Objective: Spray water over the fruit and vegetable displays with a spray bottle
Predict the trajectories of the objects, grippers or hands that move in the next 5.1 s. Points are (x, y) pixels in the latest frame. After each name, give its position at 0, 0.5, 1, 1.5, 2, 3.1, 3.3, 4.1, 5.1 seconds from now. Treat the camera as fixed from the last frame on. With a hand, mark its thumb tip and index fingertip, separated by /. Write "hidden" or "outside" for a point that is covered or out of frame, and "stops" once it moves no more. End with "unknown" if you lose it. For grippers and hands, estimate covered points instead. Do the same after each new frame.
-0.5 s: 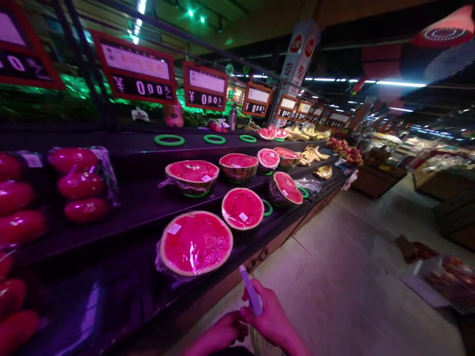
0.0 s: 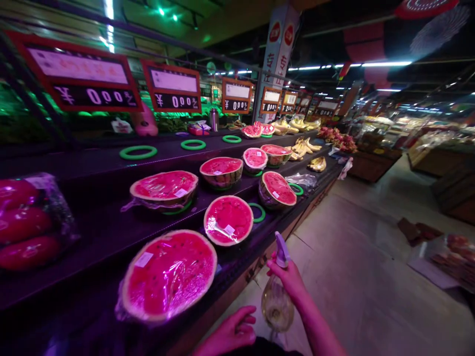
clear spray bottle with white nozzle: (278, 290) (331, 250) (324, 232) (276, 251) (262, 259) (274, 214) (251, 221) (239, 203) (276, 219)
left hand: (251, 339)/(255, 310) (290, 297)/(284, 285) (309, 280)/(296, 272) (288, 271)/(268, 256) (272, 271)/(253, 259) (283, 224)/(265, 215) (259, 229)/(239, 225) unknown
right hand: (267, 260)/(271, 258) (326, 227)/(326, 227) (316, 215)/(314, 215) (261, 248)/(257, 242) (246, 257)/(244, 248) (261, 196)/(260, 198) (233, 207)/(235, 206) (217, 188)/(223, 187) (268, 213)/(261, 199)

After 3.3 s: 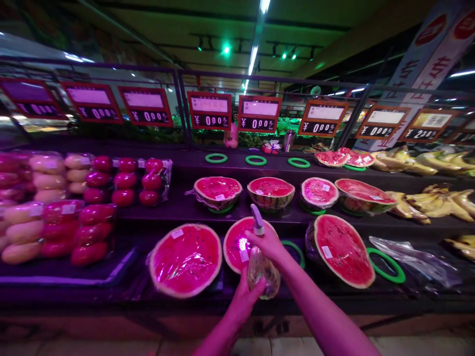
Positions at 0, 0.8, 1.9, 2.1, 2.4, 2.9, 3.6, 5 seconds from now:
clear spray bottle with white nozzle: (261, 260) (258, 232) (300, 283) (377, 330) outside outside (376, 245) (392, 246)
right hand: (244, 232)/(250, 232) (242, 205)/(250, 207) (284, 265)/(288, 243) (360, 293)/(358, 281) unknown

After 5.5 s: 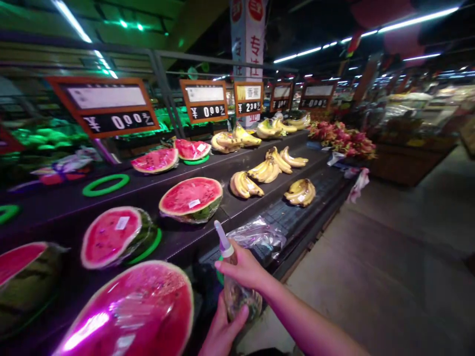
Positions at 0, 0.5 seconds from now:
clear spray bottle with white nozzle: (237, 282) (317, 274)
left hand: (243, 302)/(233, 281) (339, 291)/(323, 274)
right hand: (215, 268)/(219, 254) (296, 260)/(292, 248)

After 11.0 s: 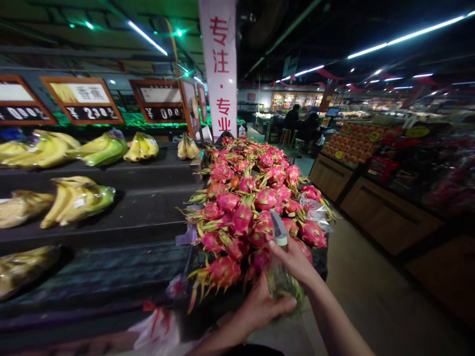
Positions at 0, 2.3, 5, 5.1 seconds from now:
clear spray bottle with white nozzle: (283, 267) (349, 240) (323, 155) (322, 155)
left hand: (295, 304)/(281, 257) (360, 256)/(329, 236) (335, 156)/(317, 155) (334, 156)/(315, 156)
right hand: (267, 241)/(268, 241) (338, 206)/(331, 215) (319, 152)/(314, 155) (318, 153)/(314, 156)

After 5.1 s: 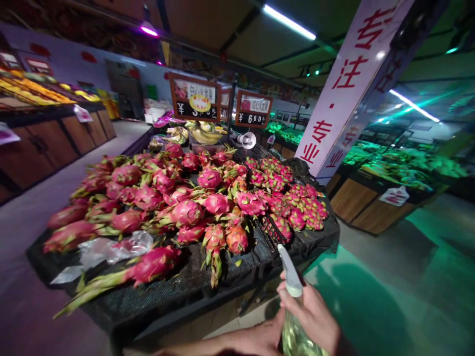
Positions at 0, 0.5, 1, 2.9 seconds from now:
clear spray bottle with white nozzle: (298, 318) (246, 276) (295, 242) (247, 211)
left hand: outside/(308, 305) (251, 296)/(243, 269) (301, 255)/(288, 241) unknown
right hand: (281, 287)/(279, 282) (219, 267)/(220, 257) (286, 211)/(281, 216) (223, 200)/(231, 200)

